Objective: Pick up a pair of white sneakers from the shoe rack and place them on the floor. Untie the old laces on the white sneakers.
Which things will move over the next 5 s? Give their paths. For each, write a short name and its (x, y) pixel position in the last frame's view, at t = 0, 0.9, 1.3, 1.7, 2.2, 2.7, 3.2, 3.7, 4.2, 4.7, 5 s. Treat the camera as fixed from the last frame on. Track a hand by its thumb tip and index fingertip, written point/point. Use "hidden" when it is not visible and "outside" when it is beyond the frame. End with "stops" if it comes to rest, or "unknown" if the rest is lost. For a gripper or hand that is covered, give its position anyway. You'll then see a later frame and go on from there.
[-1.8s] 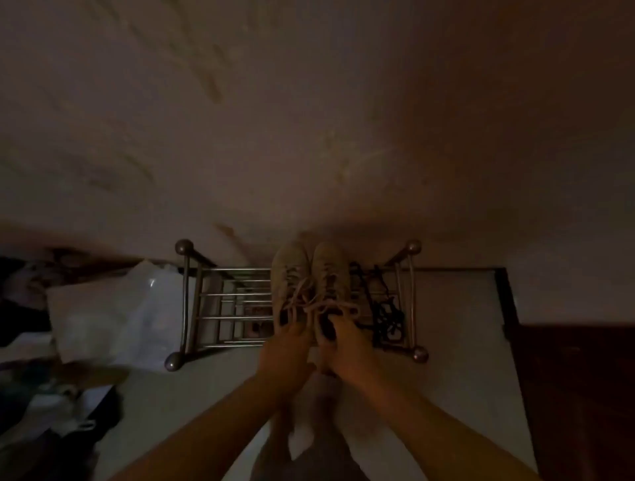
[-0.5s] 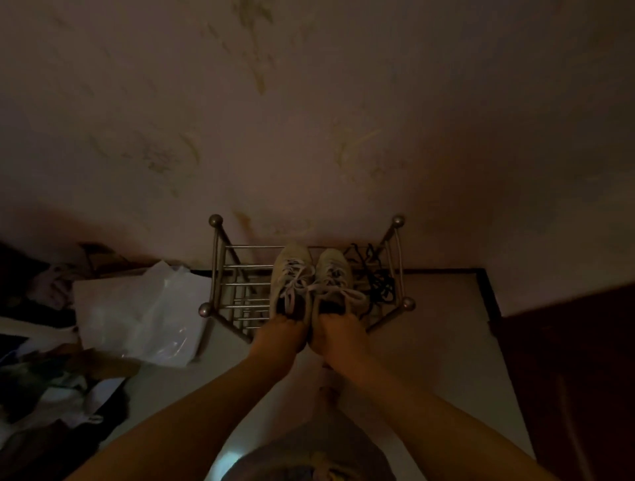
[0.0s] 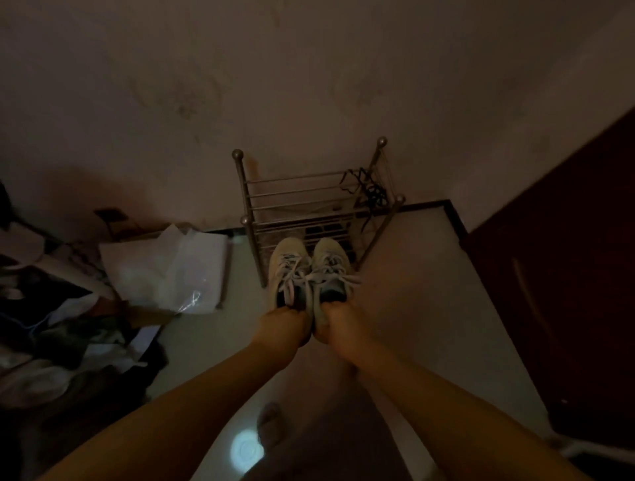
white sneaker: (291, 288) outside outside outside outside outside outside outside stops
white sneaker: (331, 286) outside outside outside outside outside outside outside stops
grayish-white shoelace: (290, 274) outside outside outside outside outside outside outside outside outside outside
left hand: (297, 323)/(294, 327) outside outside outside outside outside outside outside outside outside outside
right hand: (321, 321)/(325, 315) outside outside outside outside outside outside outside outside outside outside

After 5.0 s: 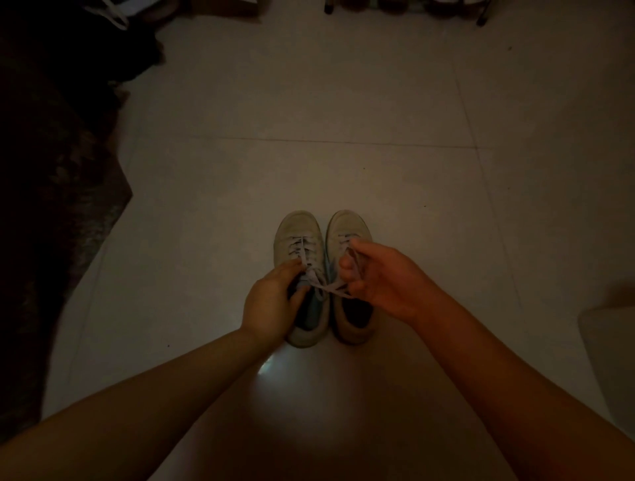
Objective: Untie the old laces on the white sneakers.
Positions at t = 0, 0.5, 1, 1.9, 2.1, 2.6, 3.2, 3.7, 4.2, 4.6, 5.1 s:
white sneaker: (305, 276) (303, 276) (305, 286) (307, 289) (307, 290) (304, 288) (302, 289) (301, 288) (304, 289) stops
grayish-white shoelace: (309, 263) (306, 257) (308, 269) (308, 270) (301, 260) (300, 264) (298, 263) (297, 263) (304, 269) (299, 264) (297, 280)
left hand: (307, 283)/(305, 261) (302, 282)/(306, 277) (311, 290)/(303, 282) (275, 257)/(274, 244) (299, 275)/(295, 272) (305, 281)/(288, 288) (300, 282)/(287, 278) (299, 280)/(291, 277) (298, 284)/(288, 289) stops
right hand: (347, 239)/(344, 252) (317, 276)/(310, 260) (312, 292)/(326, 290) (322, 252)/(319, 251) (306, 276)/(297, 272) (304, 270)/(306, 271) (302, 270)/(301, 277) (300, 273)/(295, 273) (316, 253)/(313, 258) (297, 270)/(293, 272) (303, 271)/(279, 249)

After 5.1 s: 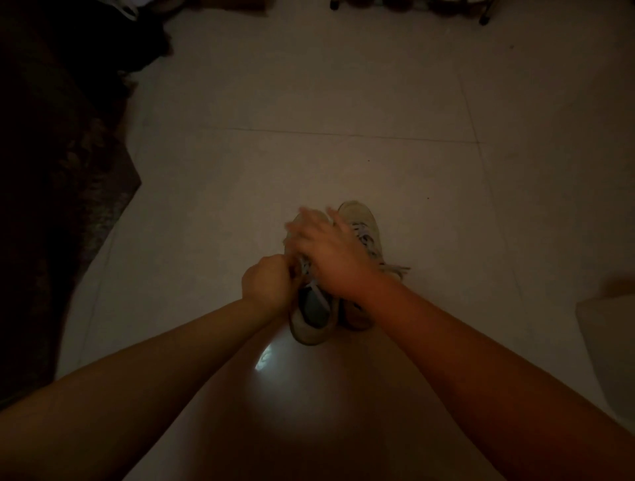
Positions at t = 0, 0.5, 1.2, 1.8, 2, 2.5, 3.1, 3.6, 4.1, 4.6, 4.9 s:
grayish-white shoelace: (306, 265) (316, 254) stops
left hand: (305, 269)/(297, 273) (306, 272)/(294, 281) (309, 275)/(298, 281) (318, 269)/(312, 268) (327, 277)/(322, 271) (349, 277)/(321, 279) (342, 281)/(321, 283) (335, 281)/(324, 299) stops
right hand: (311, 256)/(288, 234) (331, 243)/(329, 236) (338, 204)/(326, 206) (334, 248)/(330, 248) (331, 264)/(330, 263) (338, 262)/(334, 266) (334, 267)/(338, 268) (323, 264)/(333, 264) (330, 245)/(335, 252) (341, 246)/(344, 246) (332, 240)/(336, 228)

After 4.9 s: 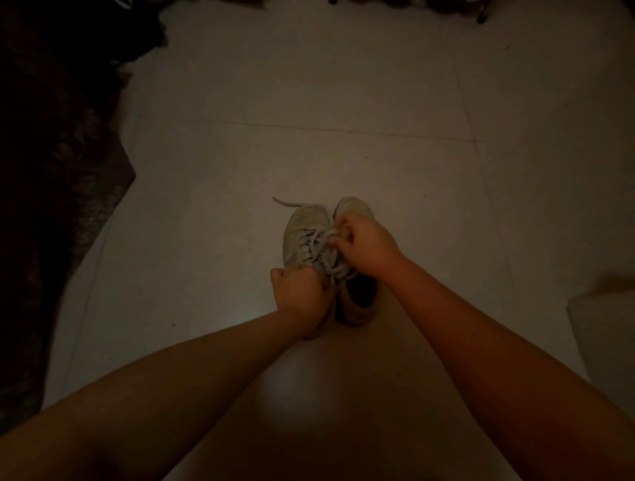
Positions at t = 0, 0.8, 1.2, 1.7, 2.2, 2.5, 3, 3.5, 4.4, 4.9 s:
left hand: (331, 277)/(322, 293) (336, 274)/(320, 296) (337, 271)/(322, 278) (333, 275)/(320, 286) (334, 278)/(323, 285) (334, 276)/(321, 282) (331, 275)/(316, 282) (310, 262)/(295, 252) (305, 264)/(299, 270) (305, 265)/(300, 271)
right hand: (330, 235)/(335, 224) (332, 257)/(340, 233) (331, 255)/(328, 219) (357, 232)/(353, 217) (338, 255)/(329, 245) (354, 233)/(351, 220) (362, 214)/(352, 208) (329, 235)/(340, 239) (328, 236)/(334, 233) (322, 236)/(314, 235)

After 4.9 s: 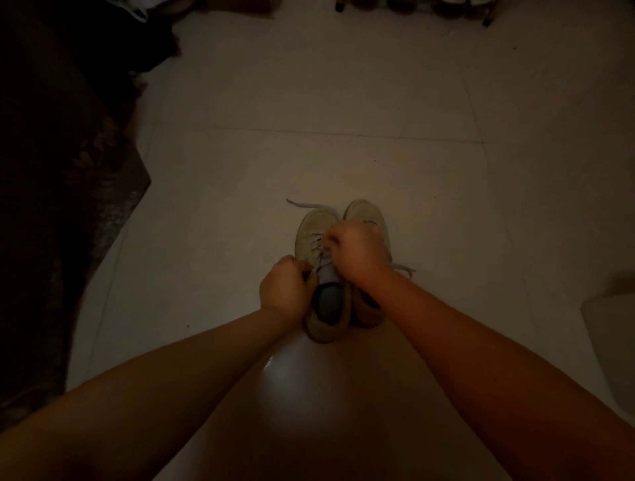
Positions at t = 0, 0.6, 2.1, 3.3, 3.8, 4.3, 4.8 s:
grayish-white shoelace: (321, 247) (317, 246) (314, 246) (331, 246) (329, 210) (328, 248) (329, 246)
left hand: (316, 266)/(312, 272) (320, 268)/(314, 276) (317, 267)/(309, 283) (318, 261)/(315, 265) (315, 262)/(310, 270) (318, 266)/(312, 271) (344, 268)/(331, 274)
right hand: (332, 237)/(325, 237) (338, 289)/(331, 277) (338, 284)/(334, 271) (353, 230)/(347, 228) (317, 269)/(313, 254) (311, 201)/(312, 177) (345, 256)/(345, 263)

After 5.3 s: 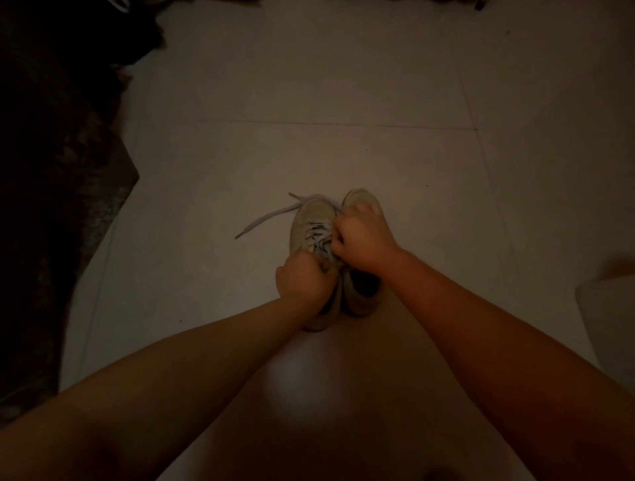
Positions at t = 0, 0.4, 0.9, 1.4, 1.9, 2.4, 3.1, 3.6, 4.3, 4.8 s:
left hand: (334, 265)/(327, 283) (336, 256)/(336, 272) (331, 259)/(323, 274) (330, 259)/(326, 274) (329, 260)/(328, 276) (329, 261)/(329, 274) (331, 260)/(331, 273) (330, 260)/(330, 267) (313, 255)/(299, 247) (306, 248)/(302, 247)
right hand: (332, 231)/(338, 228) (336, 240)/(339, 247) (337, 232)/(343, 235) (352, 215)/(355, 213) (362, 214)/(360, 203) (332, 250)/(339, 238) (342, 216)/(348, 221) (375, 213)/(372, 202) (340, 261)/(335, 250) (310, 237)/(310, 235)

